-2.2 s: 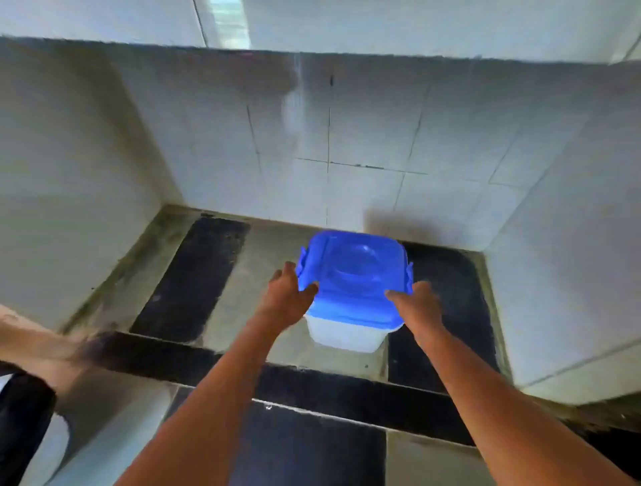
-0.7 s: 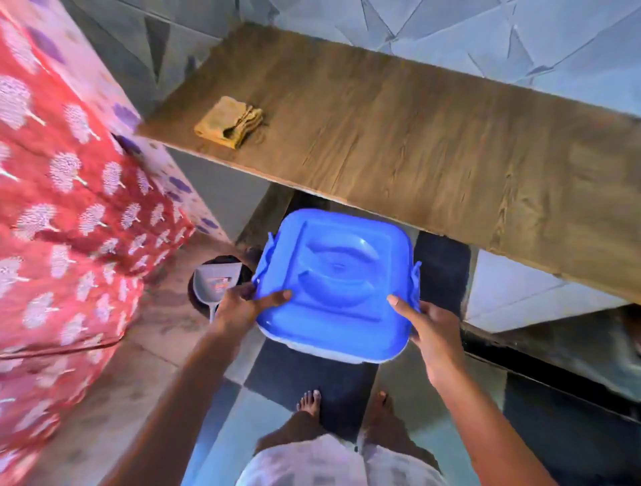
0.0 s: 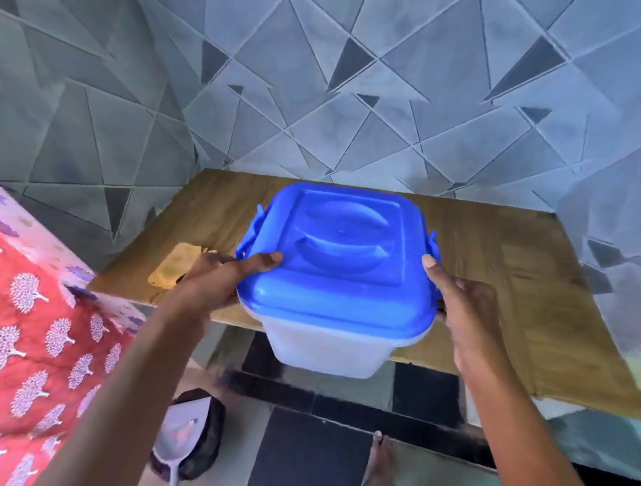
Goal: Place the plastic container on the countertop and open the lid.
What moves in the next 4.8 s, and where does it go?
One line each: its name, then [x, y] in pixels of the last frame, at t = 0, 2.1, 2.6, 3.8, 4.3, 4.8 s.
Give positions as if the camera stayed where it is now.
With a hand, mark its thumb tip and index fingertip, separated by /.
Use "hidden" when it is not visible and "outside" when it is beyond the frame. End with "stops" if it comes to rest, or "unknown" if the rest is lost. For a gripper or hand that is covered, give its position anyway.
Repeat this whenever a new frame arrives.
translucent plastic container: [333, 336] [376, 201] [375, 196] [372, 173] [385, 162] [385, 162]
blue plastic lid: [340, 256] [388, 150] [384, 146] [379, 133] [426, 143] [492, 185]
left hand: [282, 258]/[265, 268] [352, 147]/[343, 134] [335, 141]/[337, 146] [325, 131]/[346, 139] [349, 141]/[345, 139] [349, 160]/[341, 142]
right hand: [428, 262]/[435, 300] [436, 185]/[431, 183] [440, 158]/[433, 163] [438, 145]/[431, 151] [490, 153]/[479, 153] [491, 229]/[513, 225]

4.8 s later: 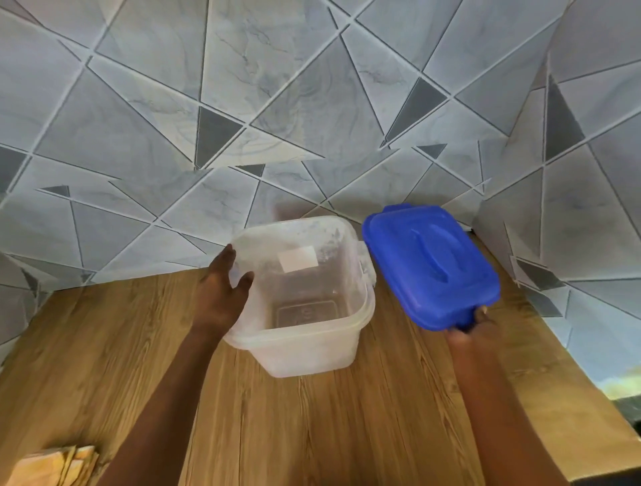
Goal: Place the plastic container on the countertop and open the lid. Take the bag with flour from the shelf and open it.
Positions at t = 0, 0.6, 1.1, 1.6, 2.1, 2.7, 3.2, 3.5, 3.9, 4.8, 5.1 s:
blue plastic lid: [432, 265] [438, 300] [436, 301] [443, 280] stops
left hand: [250, 274]/[232, 249] [251, 276]/[233, 250] [244, 271]/[231, 251] [177, 233]/[171, 213] unknown
right hand: [443, 306]/[465, 298] [459, 321]/[461, 324] [432, 307]/[443, 308] [288, 210]/[285, 204] outside unknown

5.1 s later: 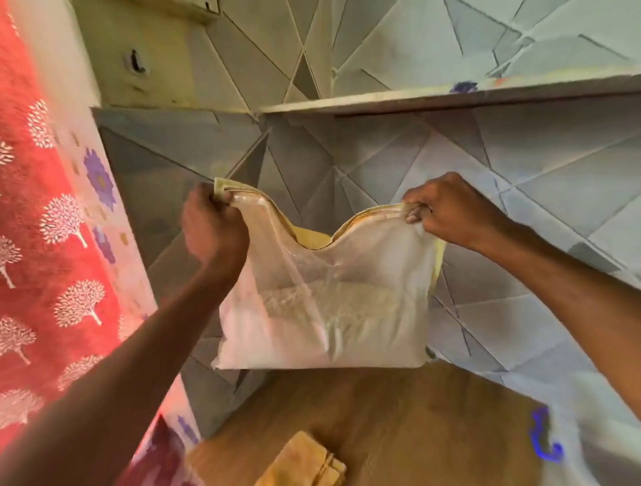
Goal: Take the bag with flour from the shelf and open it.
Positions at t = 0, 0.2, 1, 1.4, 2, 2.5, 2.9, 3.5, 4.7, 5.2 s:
clear zip bag of flour: [325, 289] [371, 318] [441, 398] [455, 410] [458, 414] [447, 422] [447, 418] [454, 405] [451, 421] [453, 422]
left hand: [215, 208]/[222, 196] [273, 250]/[282, 240] [385, 379]/[390, 391] [406, 414]/[412, 424] [423, 413]/[416, 406] [492, 334]/[480, 333] [492, 327]/[485, 330] [473, 318]/[476, 323] [448, 393]/[430, 387] [427, 421]/[412, 417]
right hand: [416, 215]/[406, 217] [458, 267]/[445, 262] [492, 344]/[482, 334] [496, 343]/[486, 336] [501, 342]/[491, 332] [492, 341]/[509, 335] [495, 339]/[501, 339] [477, 369]/[488, 380] [462, 405]/[473, 419] [467, 387]/[437, 346]

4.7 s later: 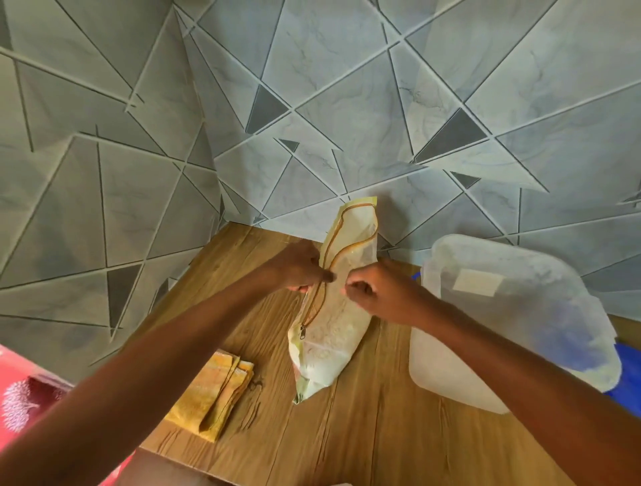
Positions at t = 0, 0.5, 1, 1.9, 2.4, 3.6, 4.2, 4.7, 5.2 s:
clear zip bag of flour: [334, 306] [336, 305] [334, 296] [339, 303] [341, 308] [322, 294] [298, 213] [318, 171] [388, 161]
left hand: [334, 278]/[317, 276] [313, 310]/[296, 311] [283, 287]/[271, 263] [311, 287]/[319, 281] [308, 319]/[301, 326] [274, 323]/[285, 320] [234, 269]/[232, 258] [199, 164]/[213, 166] [230, 84]/[244, 91]
right hand: [344, 287]/[354, 297] [352, 267]/[324, 234] [380, 279]/[350, 270] [359, 265]/[353, 269] [352, 278]/[340, 262] [331, 255]/[316, 260] [317, 166]/[326, 173] [339, 79]/[369, 103] [441, 38]/[472, 72]

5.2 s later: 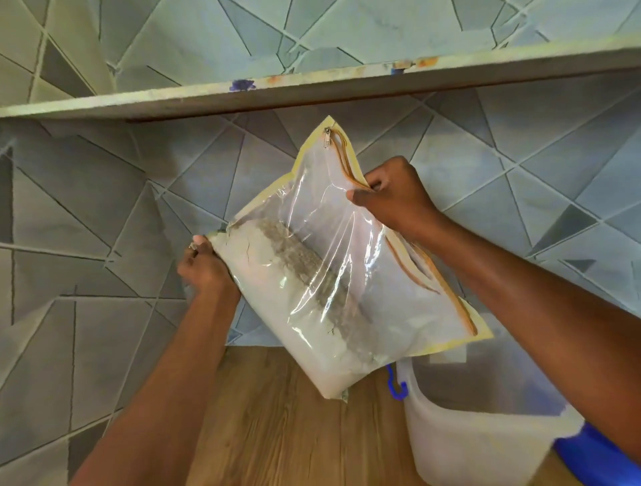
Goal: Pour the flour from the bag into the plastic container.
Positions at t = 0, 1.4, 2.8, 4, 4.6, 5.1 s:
clear zip bag of flour: [335, 271] [386, 255] [433, 258] [450, 244] stops
left hand: [203, 236]/[214, 240] [268, 177]/[285, 188] [330, 156]/[343, 171] [363, 121]/[377, 139] [379, 119]/[397, 138] [375, 119]/[389, 143]
right hand: [347, 192]/[372, 209] [440, 193]/[462, 209] [498, 242]/[515, 237] [510, 242]/[526, 240] [514, 248]/[561, 247] [512, 251]/[546, 256]

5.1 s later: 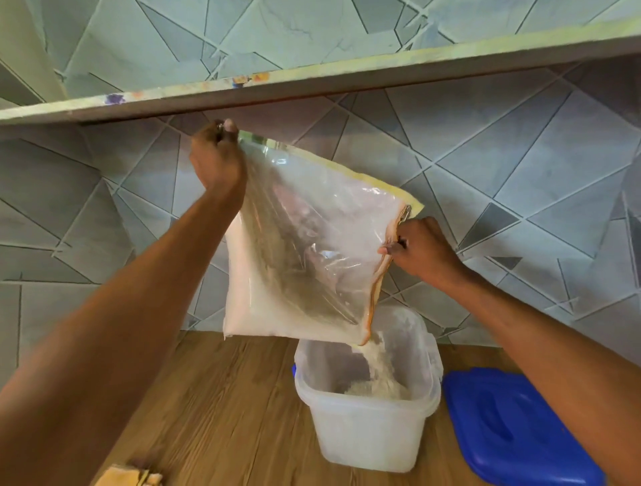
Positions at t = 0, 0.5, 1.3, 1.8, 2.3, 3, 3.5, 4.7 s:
clear zip bag of flour: [311, 240] [307, 239] [313, 234] [319, 234] [313, 226] [301, 230] stops
left hand: [231, 127]/[238, 149] [224, 123]/[234, 145] [235, 119]/[242, 138] [239, 118]/[250, 128] [235, 110]/[240, 121] [213, 124]/[220, 139] [217, 125]/[220, 141] [219, 123]/[222, 142]
right hand: [380, 247]/[402, 252] [379, 238]/[405, 240] [382, 238]/[410, 239] [389, 234]/[406, 236] [386, 231]/[416, 233] [370, 230]/[396, 232] [367, 232]/[391, 233] [368, 233]/[386, 241]

